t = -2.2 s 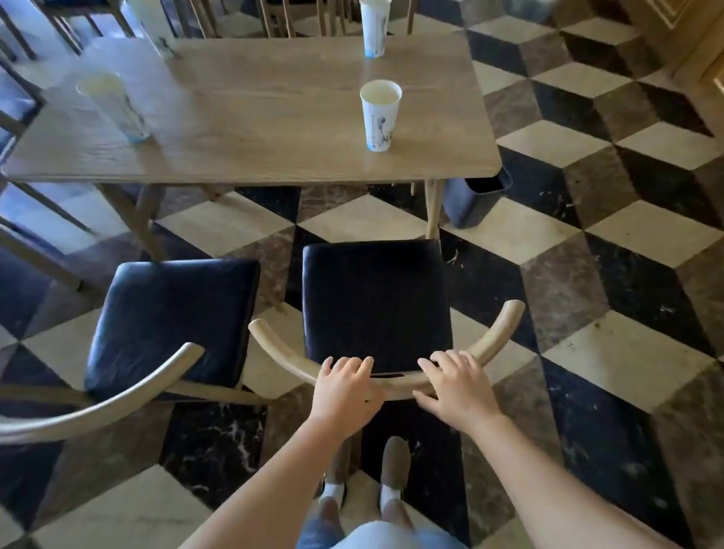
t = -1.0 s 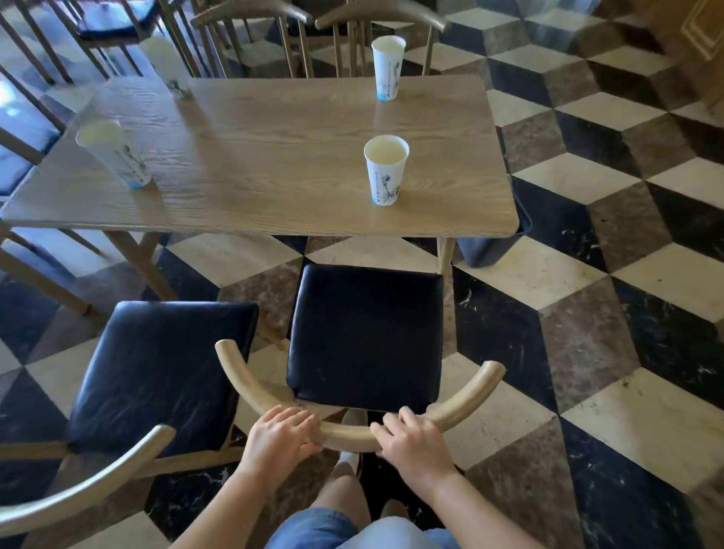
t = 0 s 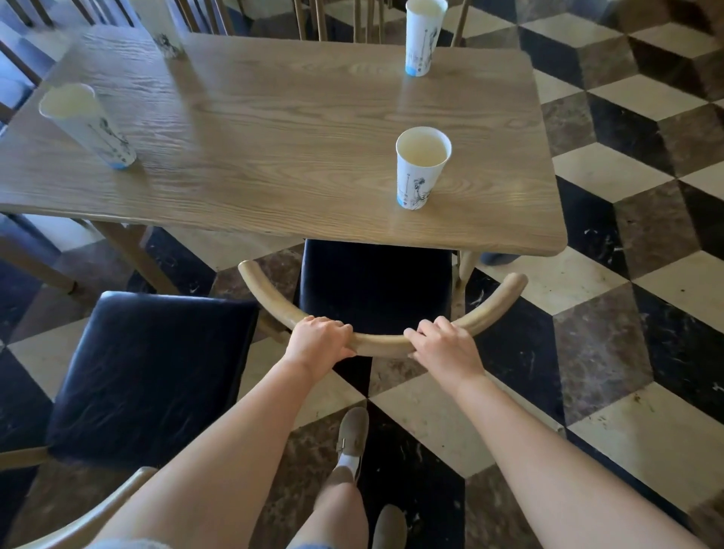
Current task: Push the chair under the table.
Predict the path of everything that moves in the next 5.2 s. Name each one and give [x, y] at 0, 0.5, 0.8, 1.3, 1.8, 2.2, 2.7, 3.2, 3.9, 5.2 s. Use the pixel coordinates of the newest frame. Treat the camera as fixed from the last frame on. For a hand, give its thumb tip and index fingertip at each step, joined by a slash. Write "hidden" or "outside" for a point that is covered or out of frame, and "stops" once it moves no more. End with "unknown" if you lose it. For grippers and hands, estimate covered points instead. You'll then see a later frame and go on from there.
wooden chair with black seat: [145, 391] [145, 391] [145, 391] [145, 391] [130, 400] [136, 398] [117, 408] [102, 385] [122, 315] [71, 274]
left hand: [358, 343]/[352, 328] [352, 360]/[348, 320] [324, 430]/[318, 399] outside/[124, 543] outside outside outside outside outside/[15, 366] outside/[22, 283]
right hand: [418, 365]/[419, 343] [398, 366]/[397, 328] [352, 422]/[350, 395] [171, 538]/[176, 494] outside outside outside outside [83, 421]/[77, 396] [57, 317]/[81, 300]

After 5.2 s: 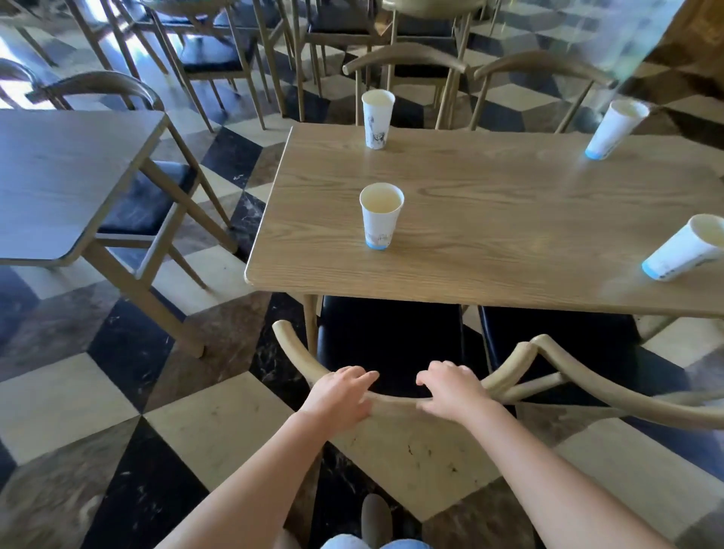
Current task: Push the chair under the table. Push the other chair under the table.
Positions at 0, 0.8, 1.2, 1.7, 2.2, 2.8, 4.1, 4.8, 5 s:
wooden chair with black seat: [390, 351] [425, 325] stops
left hand: [372, 393]/[378, 363] [108, 271]/[114, 261] [117, 199]/[122, 189] [168, 105]/[170, 102] [208, 35]/[207, 36] outside outside [422, 21]/[429, 28] [416, 30]/[421, 38]
right hand: [416, 396]/[417, 377] [158, 283]/[173, 278] [152, 206]/[163, 205] [195, 111]/[204, 111] [235, 46]/[242, 47] [286, 5]/[292, 6] outside/[415, 5] [416, 26]/[418, 36] [406, 33]/[404, 42]

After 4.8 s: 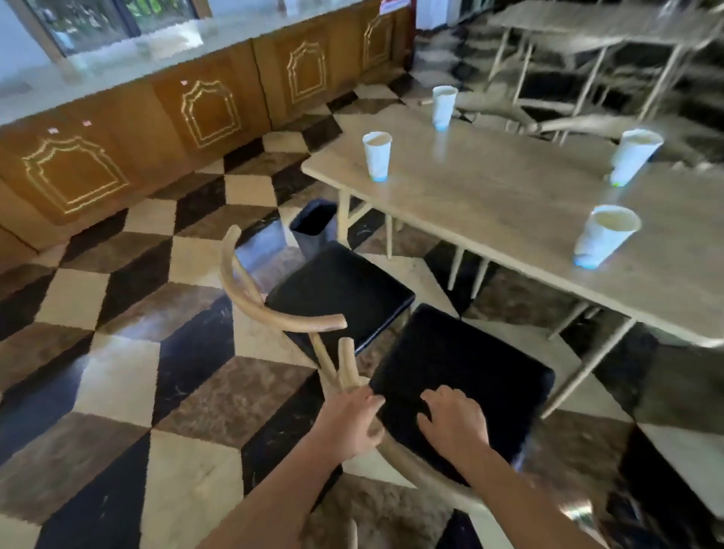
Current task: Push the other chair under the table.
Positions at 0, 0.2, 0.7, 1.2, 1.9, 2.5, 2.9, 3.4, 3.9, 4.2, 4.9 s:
wooden chair with black seat: [458, 391] [449, 399] [443, 403] [456, 383] [498, 337] [504, 330] [495, 321] stops
left hand: [385, 422]/[382, 399] [385, 449]/[389, 422] [372, 454]/[386, 440] [387, 430]/[400, 414] [457, 350]/[470, 336] [478, 329]/[487, 318] [460, 308]/[461, 298] [298, 301]/[305, 283] [244, 287]/[253, 273] [232, 294]/[244, 284] [227, 280]/[243, 274]
right hand: [415, 406]/[422, 391] [422, 444]/[433, 432] [429, 539]/[433, 506] [446, 489]/[453, 472] [519, 387]/[525, 372] [534, 368]/[541, 354] [488, 319]/[491, 316] [315, 303]/[323, 297] [262, 291]/[275, 281] [262, 300]/[273, 291] [256, 308]/[269, 302]

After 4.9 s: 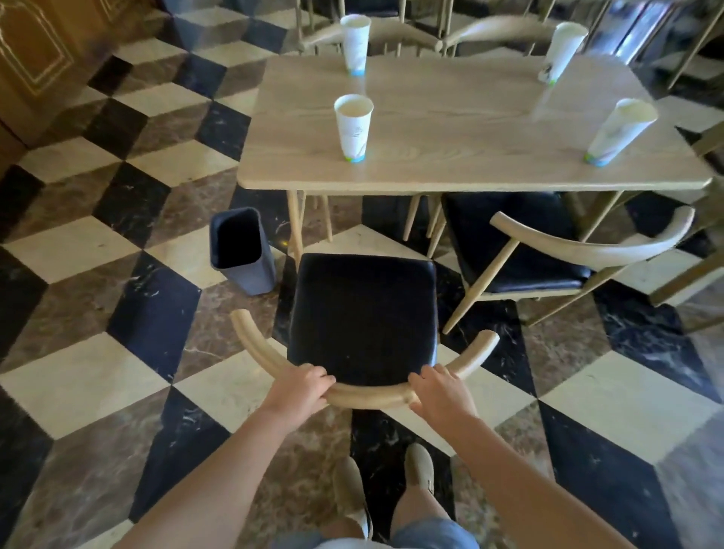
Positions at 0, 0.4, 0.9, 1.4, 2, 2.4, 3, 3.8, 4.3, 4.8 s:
wooden chair with black seat: [364, 328] [367, 319] [372, 274] [375, 254] [371, 241] [370, 230] [395, 226] stops
left hand: [329, 391]/[338, 369] [324, 398]/[332, 374] [352, 333]/[358, 308] [355, 294]/[360, 270] [345, 265]/[351, 244] [370, 237]/[370, 214] [516, 225]/[517, 210] outside outside outside
right hand: [410, 396]/[411, 377] [419, 369]/[420, 357] [447, 333]/[444, 311] [447, 285]/[441, 269] [437, 266]/[431, 248] [423, 241]/[421, 225] [532, 235]/[539, 229] outside outside outside

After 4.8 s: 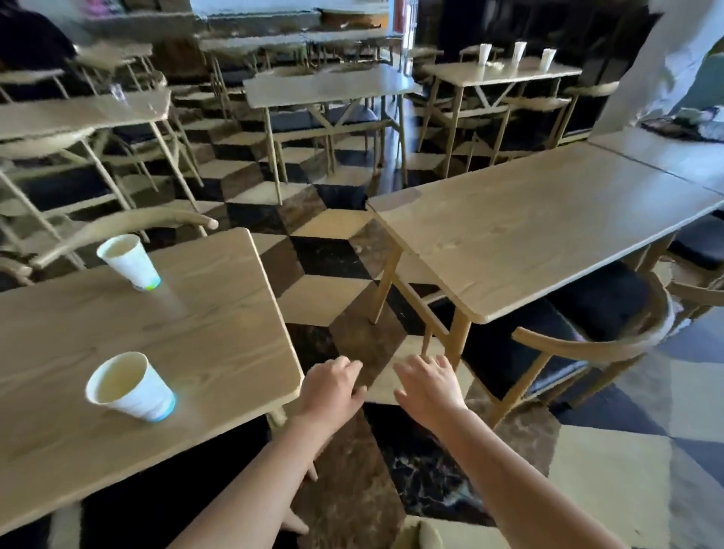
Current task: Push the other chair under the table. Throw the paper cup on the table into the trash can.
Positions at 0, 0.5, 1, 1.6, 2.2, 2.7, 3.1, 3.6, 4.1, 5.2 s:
white printed paper cup: [130, 263] [130, 263] [130, 263] [130, 263] [127, 262] [133, 264] [158, 228] [199, 183] [204, 165] [30, 174]
white printed paper cup: [131, 387] [131, 387] [131, 387] [131, 387] [131, 398] [123, 353] [139, 255] [182, 196] [185, 177] [13, 188]
left hand: [369, 380]/[362, 358] [337, 308]/[323, 295] [264, 278]/[250, 273] [204, 287]/[182, 291] [182, 359]/[151, 363] [167, 330]/[155, 320] [153, 230]/[161, 240] [198, 174]/[198, 172] [198, 153]/[196, 151] [17, 148]/[16, 147]
right hand: [393, 383]/[394, 362] [352, 290]/[345, 274] [268, 241]/[258, 234] [201, 237]/[185, 233] [150, 253]/[127, 253] [171, 243]/[158, 238] [182, 211]/[182, 203] [210, 163]/[212, 158] [212, 144]/[211, 139] [37, 143]/[31, 135]

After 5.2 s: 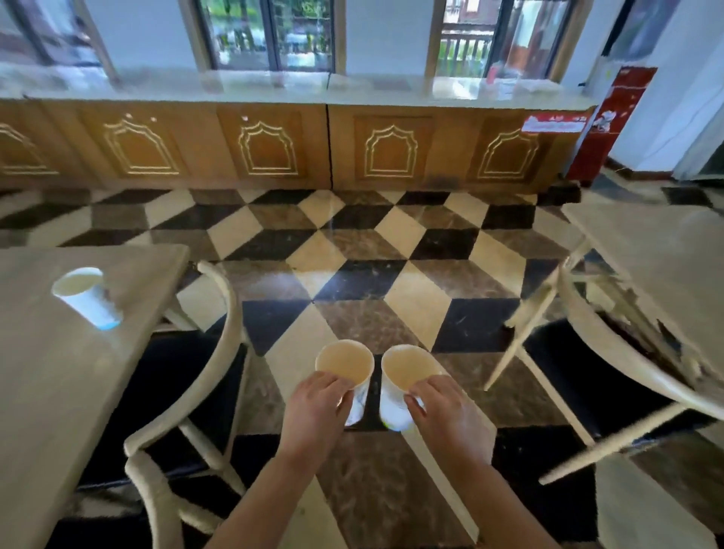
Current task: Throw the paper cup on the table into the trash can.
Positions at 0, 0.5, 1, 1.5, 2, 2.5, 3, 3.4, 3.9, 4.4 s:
white printed paper cup: [406, 385] [344, 271] [290, 220] [231, 200] [175, 215] [154, 257] [160, 303] [168, 309] [168, 309] hidden
white printed paper cup: [346, 378] [297, 282] [256, 231] [206, 218] [157, 241] [136, 283] [136, 328] [159, 328] stops
left hand: [347, 395]/[350, 394] [303, 275]/[305, 269] [255, 205]/[257, 208] [212, 185]/[210, 181] [159, 202]/[156, 197] [112, 236]/[114, 239] [116, 285]/[116, 288] [117, 280]/[113, 283] [52, 197]/[53, 206] [47, 187]/[35, 199]
right hand: [406, 415]/[412, 406] [349, 267]/[353, 260] [290, 203]/[294, 196] [235, 174]/[237, 168] [174, 184]/[175, 179] [140, 224]/[137, 217] [133, 269]/[138, 270] [129, 272]/[128, 274] [53, 199]/[44, 202] [28, 200]/[11, 200]

